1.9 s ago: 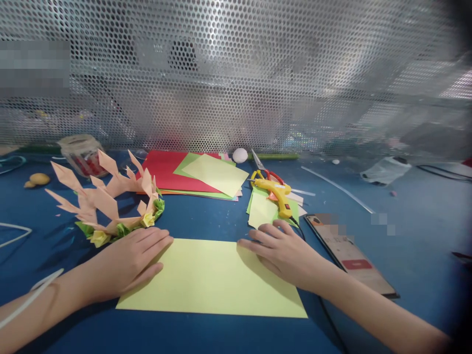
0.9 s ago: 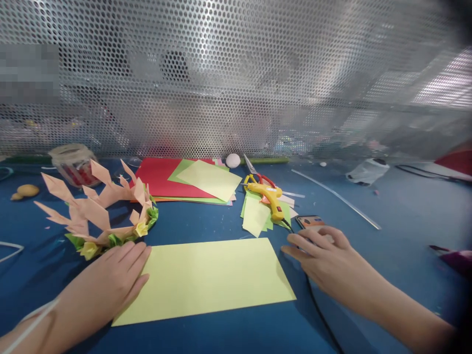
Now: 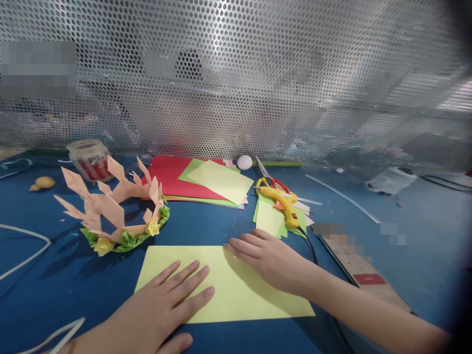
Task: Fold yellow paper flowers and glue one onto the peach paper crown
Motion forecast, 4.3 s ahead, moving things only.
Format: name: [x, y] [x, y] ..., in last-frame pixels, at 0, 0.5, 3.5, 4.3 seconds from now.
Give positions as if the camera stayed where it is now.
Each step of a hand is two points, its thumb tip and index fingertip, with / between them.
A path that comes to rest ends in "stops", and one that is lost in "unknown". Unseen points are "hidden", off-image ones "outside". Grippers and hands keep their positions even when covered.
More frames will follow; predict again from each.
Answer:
large pale yellow paper sheet: [221, 281] [220, 288] [225, 299] [212, 307]
left hand: [184, 327]/[217, 296] [181, 335]/[218, 306] unknown
right hand: [246, 255]/[226, 248] [189, 266]/[179, 259] [242, 234]/[237, 215] [211, 254]/[210, 249]

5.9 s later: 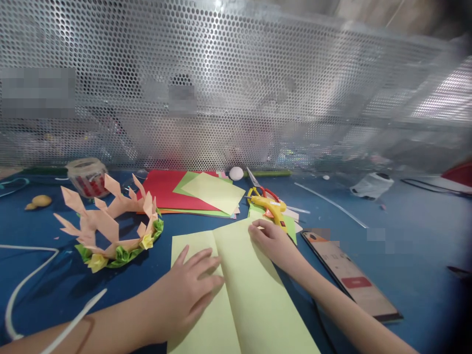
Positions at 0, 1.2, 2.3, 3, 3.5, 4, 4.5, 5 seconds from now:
large pale yellow paper sheet: [230, 293] [231, 293] [225, 289] [225, 284] [226, 279] [226, 277] stops
left hand: [207, 294]/[225, 289] outside/[248, 335] [205, 253]/[212, 240] [204, 254]/[215, 238] [208, 253]/[216, 239] [213, 264]/[217, 240] [215, 270]/[219, 244] [216, 262]/[217, 237]

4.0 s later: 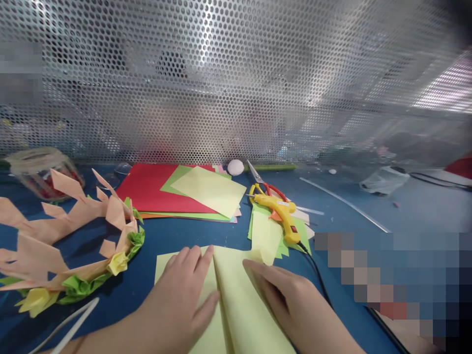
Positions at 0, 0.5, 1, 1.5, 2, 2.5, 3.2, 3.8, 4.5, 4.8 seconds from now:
left hand: [208, 287]/[213, 251] [210, 296]/[215, 257] [212, 285]/[213, 249] [210, 279]/[214, 251] [207, 288]/[220, 251] [207, 282]/[221, 250] [209, 285]/[224, 254] [218, 317]/[220, 259] [209, 299]/[223, 265] [213, 306]/[223, 267]
right hand: [261, 277]/[240, 268] [264, 277]/[241, 270] [269, 268]/[247, 255] [272, 272]/[248, 260] [272, 274]/[247, 264] [272, 276]/[248, 265] [274, 279]/[248, 266] [274, 278]/[249, 270] stops

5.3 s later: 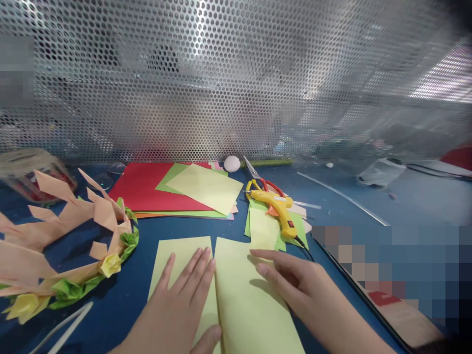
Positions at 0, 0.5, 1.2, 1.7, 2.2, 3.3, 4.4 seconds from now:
large pale yellow paper sheet: [220, 297] [220, 292] [220, 290] [220, 290] [220, 290] [221, 291] [219, 287]
left hand: [215, 322]/[218, 267] [209, 297]/[219, 258] [213, 288]/[216, 250] [210, 288]/[217, 250] [211, 289]/[217, 255] [213, 317]/[218, 272] [211, 312]/[218, 263]
right hand: [258, 265]/[248, 262] [255, 276]/[243, 276] [254, 266]/[243, 269] [256, 269]/[243, 271] [255, 270]/[243, 276] [258, 271]/[247, 278] [255, 279]/[244, 282]

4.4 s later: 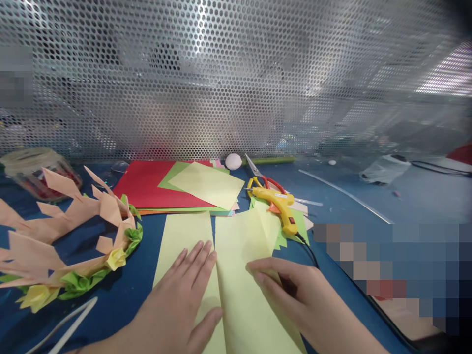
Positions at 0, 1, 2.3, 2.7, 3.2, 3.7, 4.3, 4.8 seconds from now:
large pale yellow paper sheet: [221, 280] [222, 282] [227, 289] [227, 298] [229, 316] [234, 332] [236, 335] [239, 335]
left hand: [213, 305]/[219, 258] [215, 306]/[223, 271] [183, 328]/[223, 295] [176, 340]/[221, 300] outside/[227, 318] outside/[231, 330] outside outside
right hand: [256, 273]/[246, 276] [256, 273]/[248, 281] [260, 277]/[250, 268] [273, 315]/[261, 297] [275, 320]/[262, 303] [284, 346]/[269, 326] [292, 347]/[275, 329] [297, 344]/[282, 321]

